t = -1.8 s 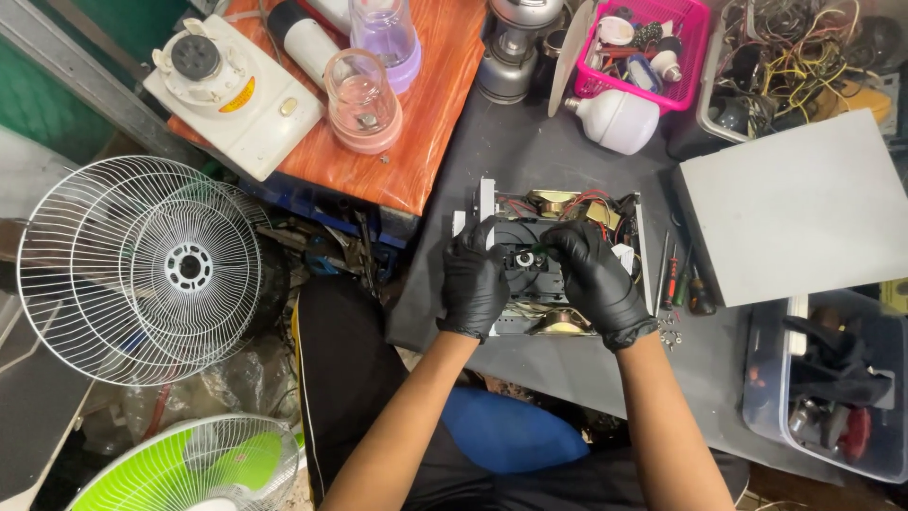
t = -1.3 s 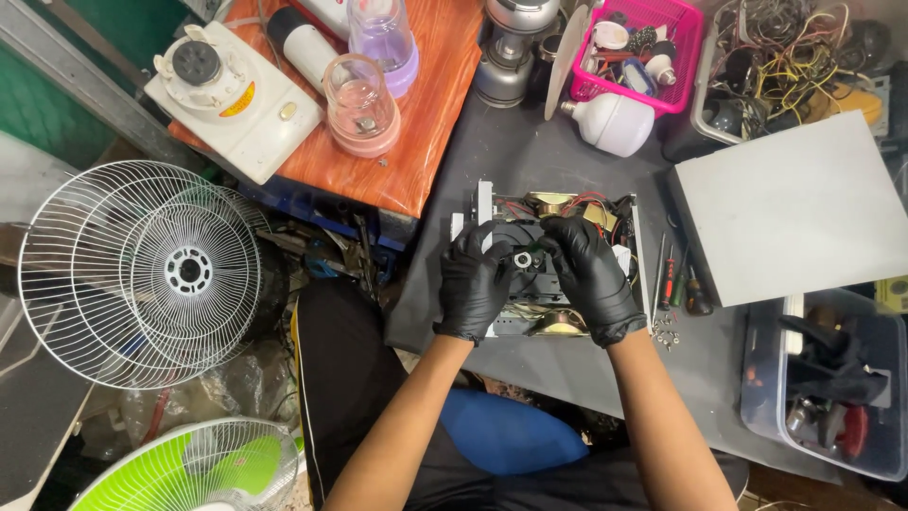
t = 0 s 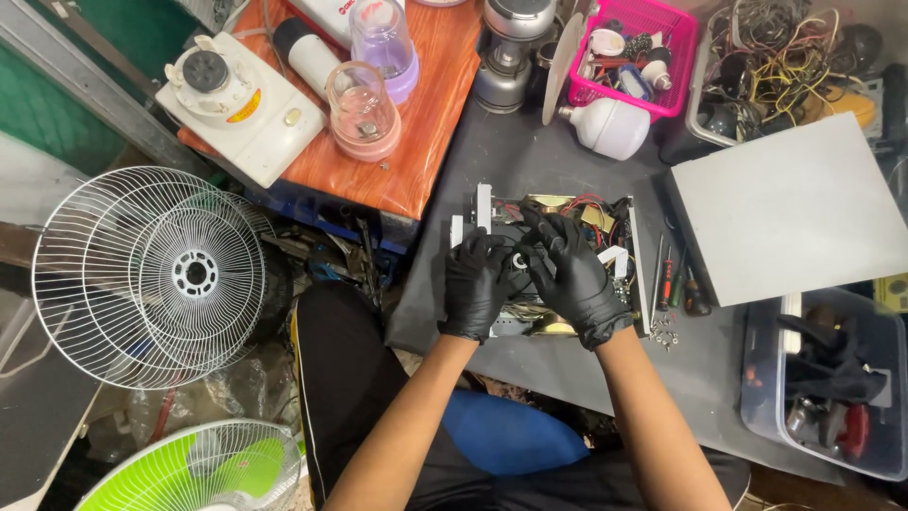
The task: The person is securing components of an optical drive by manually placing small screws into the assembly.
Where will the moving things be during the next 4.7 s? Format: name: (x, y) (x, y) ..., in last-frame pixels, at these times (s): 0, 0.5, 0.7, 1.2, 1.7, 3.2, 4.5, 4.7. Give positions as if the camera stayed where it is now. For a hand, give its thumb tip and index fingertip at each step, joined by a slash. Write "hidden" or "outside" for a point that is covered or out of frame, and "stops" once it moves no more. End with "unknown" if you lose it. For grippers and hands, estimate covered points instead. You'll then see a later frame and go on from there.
right hand: (528, 247)/(519, 216) (532, 251)/(512, 223) (525, 254)/(519, 227) (533, 253)/(518, 220) (513, 255)/(503, 219) (520, 250)/(515, 220) (538, 246)/(525, 218) (545, 246)/(542, 218)

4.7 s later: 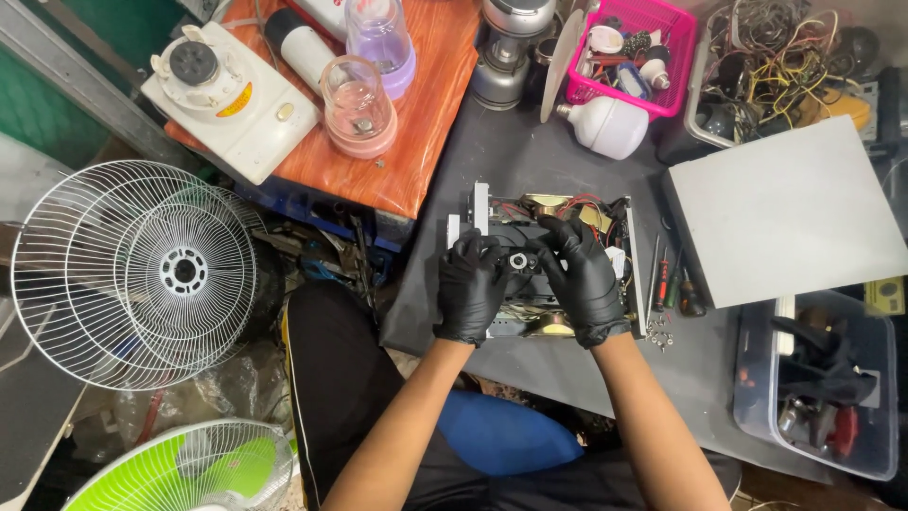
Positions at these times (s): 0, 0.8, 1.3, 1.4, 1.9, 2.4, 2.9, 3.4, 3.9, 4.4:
green-handled screwdriver: hidden (560, 245) (601, 272) (600, 274) (623, 277) (702, 319) (690, 325) (728, 308) stops
left hand: (506, 269)/(499, 254) (501, 265)/(500, 260) (499, 260)/(489, 250) (500, 259)/(488, 245) (515, 269)/(510, 268) (599, 304)/(595, 306) (641, 329)/(636, 329) (668, 322)/(667, 322) (701, 332)/(698, 334) (655, 345)/(660, 321)
right hand: (544, 247)/(541, 219) (559, 239)/(573, 229) (605, 265)/(620, 260) (601, 267)/(616, 262) (631, 282)/(645, 278) (665, 328)/(678, 337) (644, 340)/(647, 328) (675, 342)/(675, 333) (689, 339)/(698, 338) (698, 344)/(704, 341)

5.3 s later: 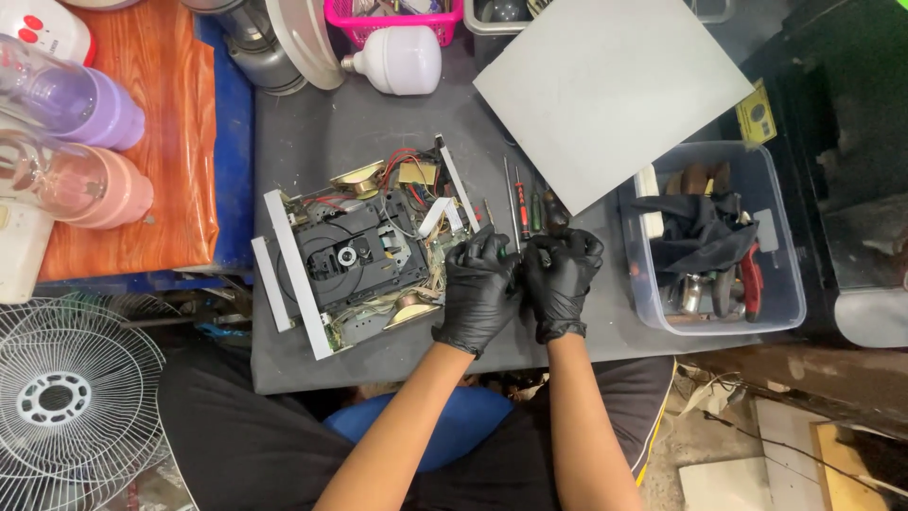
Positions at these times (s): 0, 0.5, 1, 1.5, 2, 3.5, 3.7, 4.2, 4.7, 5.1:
small metal screw: hidden hidden hidden hidden hidden (530, 260) (528, 260) (519, 262) (511, 264) (489, 271)
left hand: (519, 294)/(517, 264) (518, 290)/(518, 263) (518, 293)/(516, 261) (516, 293)/(518, 258) (513, 293)/(518, 259) (527, 271)/(524, 262) (525, 271)/(521, 263) (515, 271)/(509, 269) (506, 275)/(502, 270) (474, 275)/(476, 274)
right hand: (533, 249)/(536, 246) (544, 251)/(543, 239) (552, 271)/(558, 267) (549, 266)/(558, 270) (565, 268)/(562, 262) (533, 266)/(533, 258) (532, 265)/(532, 259) (523, 262)/(522, 260) (510, 265)/(511, 263) (492, 272)/(493, 274)

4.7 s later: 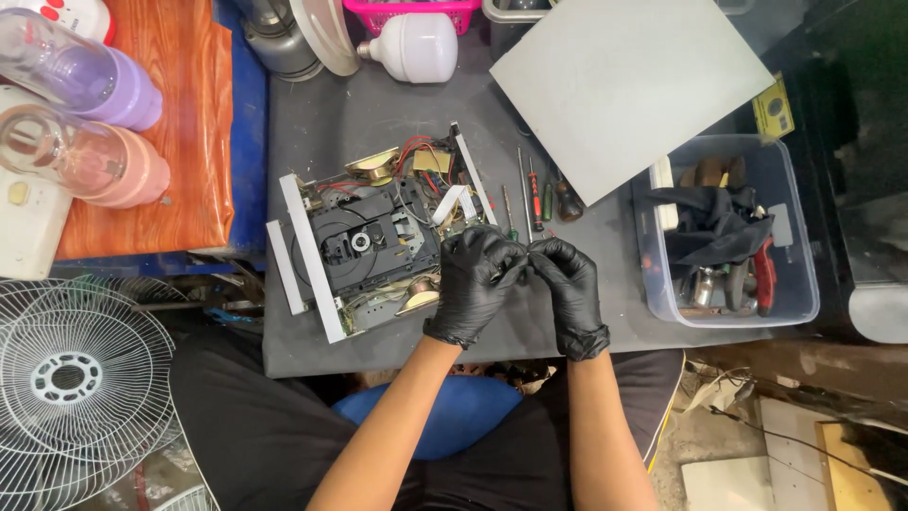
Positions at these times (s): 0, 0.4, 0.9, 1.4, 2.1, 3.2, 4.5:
small metal screw: (528, 251) (507, 257) (478, 265) (480, 272) (551, 251) hidden hidden
left hand: (523, 263)/(519, 257) (493, 260)/(495, 260) (466, 277)/(464, 273) (471, 278)/(464, 279) (519, 281)/(523, 248) (520, 281)/(529, 240) (522, 280)/(529, 242)
right hand: (527, 252)/(528, 251) (509, 259)/(510, 261) (476, 270)/(481, 274) (479, 274)/(484, 277) (546, 255)/(555, 252) (566, 262)/(569, 260) (555, 266)/(557, 261)

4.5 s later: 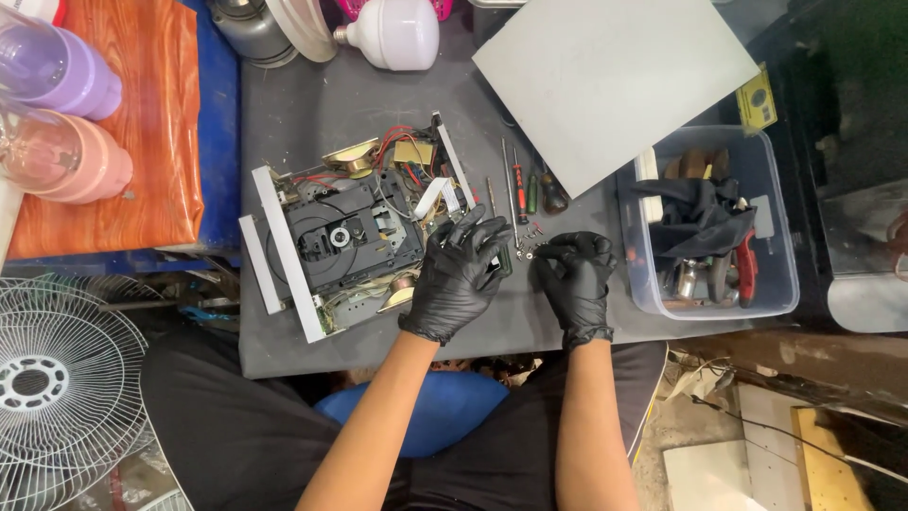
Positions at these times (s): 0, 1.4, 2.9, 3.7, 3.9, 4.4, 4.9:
right hand: (538, 260)/(540, 254) (557, 256)/(559, 250) (537, 253)/(534, 243) (534, 250)/(534, 243) (525, 255)/(526, 248) (522, 255)/(523, 251) (532, 240)/(532, 234)

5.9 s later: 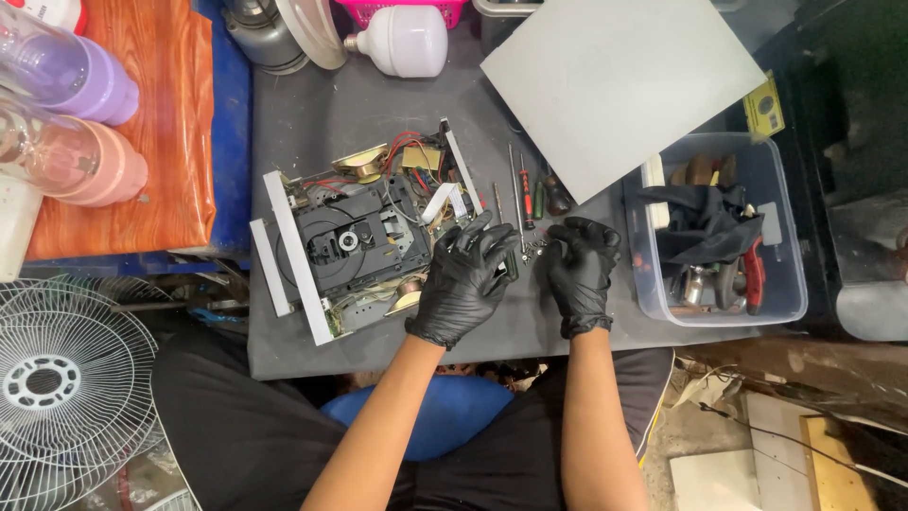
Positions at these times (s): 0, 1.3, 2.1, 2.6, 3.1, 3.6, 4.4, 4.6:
right hand: (556, 248)/(551, 236) (564, 255)/(566, 250) (539, 250)/(538, 241) (583, 256)/(578, 254) (552, 247)/(559, 250) (533, 255)/(538, 251) (545, 249)/(545, 244) (540, 247)/(543, 238)

